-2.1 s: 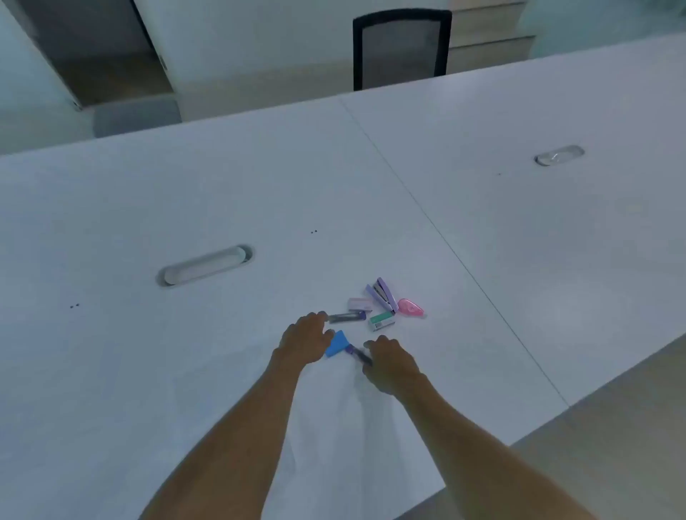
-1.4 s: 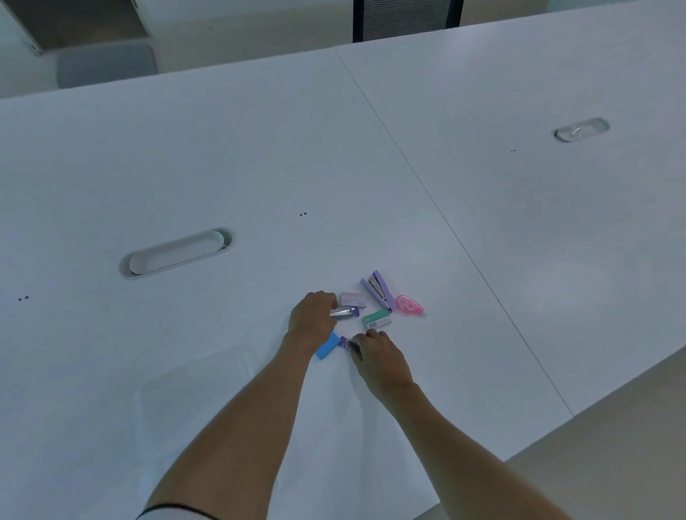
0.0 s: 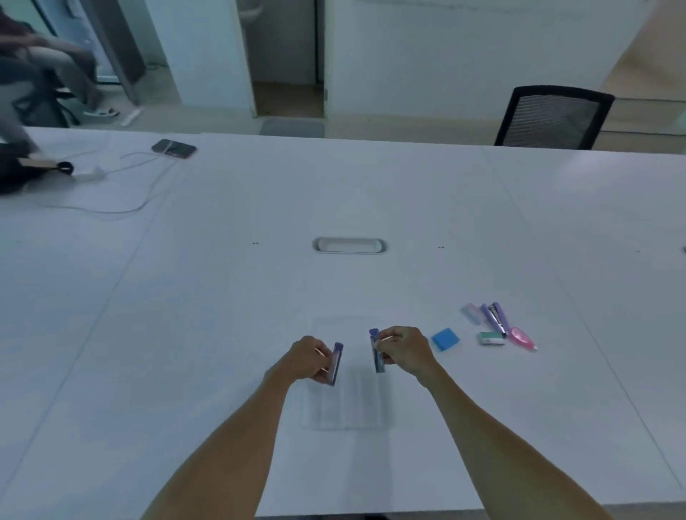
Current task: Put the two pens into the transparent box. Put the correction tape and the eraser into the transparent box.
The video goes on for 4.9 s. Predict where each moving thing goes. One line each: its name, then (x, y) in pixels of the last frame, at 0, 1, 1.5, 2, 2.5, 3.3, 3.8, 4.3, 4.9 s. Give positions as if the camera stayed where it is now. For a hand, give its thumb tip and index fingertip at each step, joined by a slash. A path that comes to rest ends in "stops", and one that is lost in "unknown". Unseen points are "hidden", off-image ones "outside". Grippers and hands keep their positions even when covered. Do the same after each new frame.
purple-capped gray pen: (336, 363) (319, 400) stops
purple-capped gray pen: (377, 351) (323, 386) (324, 399) stops
pale pink rectangular eraser: (473, 313) (473, 313) (473, 313) (473, 313) (473, 313) (473, 313) (468, 319) (381, 332) (337, 397)
green and white eraser: (491, 339) (491, 339) (491, 339) (491, 339) (491, 339) (497, 350) (502, 354) (421, 352) (359, 371)
left hand: (324, 365)/(329, 364) (312, 395)/(305, 390) (319, 385)/(305, 376) (401, 341)/(389, 324) (460, 323)/(454, 310) (487, 319)/(468, 306) (469, 326)/(461, 317) (380, 338)/(372, 340) (337, 408)/(323, 410)
right hand: (379, 346)/(377, 341) (332, 375)/(323, 366) (324, 382)/(322, 369) (437, 344)/(438, 322) (505, 350)/(496, 336) (501, 349)/(493, 341) (511, 356)/(498, 350) (430, 345)/(424, 340) (367, 360)/(359, 356)

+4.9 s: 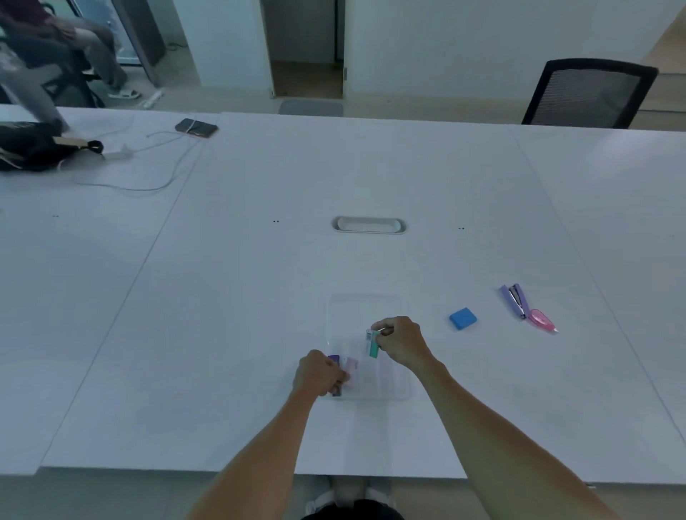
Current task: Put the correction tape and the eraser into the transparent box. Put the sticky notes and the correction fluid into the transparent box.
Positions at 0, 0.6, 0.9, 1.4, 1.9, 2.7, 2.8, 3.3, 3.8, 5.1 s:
green and white eraser: (372, 344) (357, 347) (352, 355) (362, 350) stops
blue sticky note pad: (462, 318) (462, 318) (462, 318) (462, 318) (462, 318) (468, 322) (466, 325) (434, 326) (371, 328) (373, 363)
pink correction tape dispenser: (542, 321) (542, 321) (542, 321) (542, 321) (542, 321) (522, 327) (522, 328) (502, 338) (419, 336) (405, 359)
left hand: (351, 378)/(337, 380) (336, 349)/(325, 348) (329, 356)/(325, 353) (342, 336)/(328, 324) (448, 310)/(437, 296) (475, 327)/(467, 310) (473, 331)/(466, 315) (444, 331)/(438, 324) (378, 331)/(371, 331) (388, 370)/(375, 355)
right hand: (381, 334)/(373, 331) (366, 338)/(359, 334) (359, 345)/(351, 341) (370, 331)/(370, 323) (488, 320)/(489, 308) (537, 317)/(536, 310) (536, 322)/(529, 317) (503, 339)/(507, 331) (426, 326)/(420, 323) (410, 350)/(404, 347)

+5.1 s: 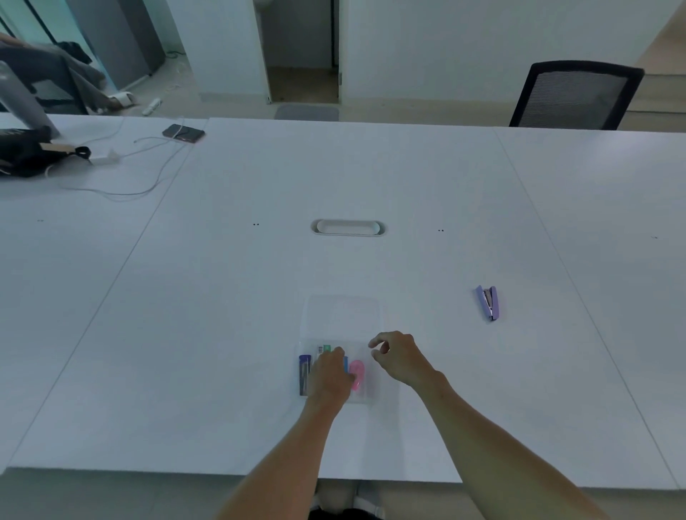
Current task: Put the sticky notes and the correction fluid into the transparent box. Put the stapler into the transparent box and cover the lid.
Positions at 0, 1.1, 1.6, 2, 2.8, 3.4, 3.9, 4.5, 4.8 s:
blue sticky note pad: (345, 366) (381, 342) stops
purple stapler: (489, 302) (489, 302) (489, 302) (476, 295) (414, 341) (410, 340) (409, 325) stops
transparent lidded plastic box: (339, 357) (339, 357) (339, 357) (339, 357) (339, 357) (339, 357) (339, 357) (375, 325) (376, 316)
left hand: (354, 371)/(344, 357) (325, 358)/(329, 353) (344, 334)/(348, 337) (346, 327)/(350, 335) (337, 340)/(341, 353) (334, 344)/(337, 355) (328, 304)/(327, 309) (332, 284)/(335, 287) (333, 270)/(338, 276)
right hand: (377, 352)/(372, 349) (436, 334)/(434, 329) (472, 307)/(486, 287) (472, 308)/(484, 297) (411, 344)/(419, 350) (417, 343)/(418, 339) (421, 294)/(426, 305) (413, 293)/(410, 280) (418, 276)/(414, 268)

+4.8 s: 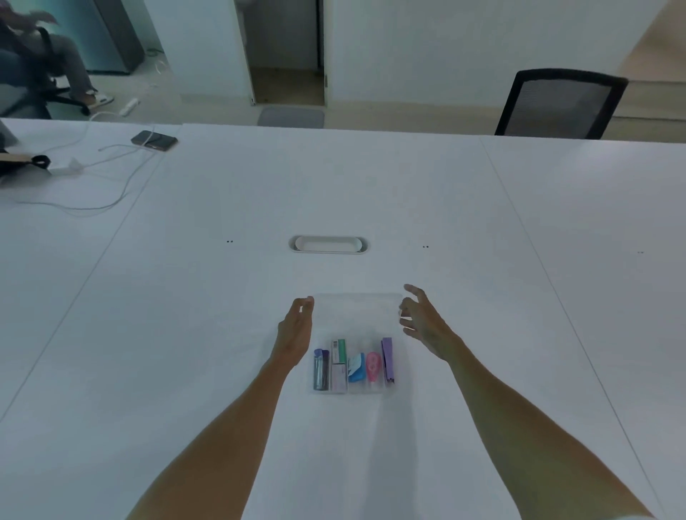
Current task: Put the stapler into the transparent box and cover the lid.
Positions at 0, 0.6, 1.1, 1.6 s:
left hand: (308, 299)/(315, 304) (325, 375)/(321, 354) (324, 379)/(323, 348) (319, 357)/(318, 331)
right hand: (400, 305)/(396, 295) (390, 374)/(392, 346) (388, 399)/(394, 361) (379, 362)/(386, 333)

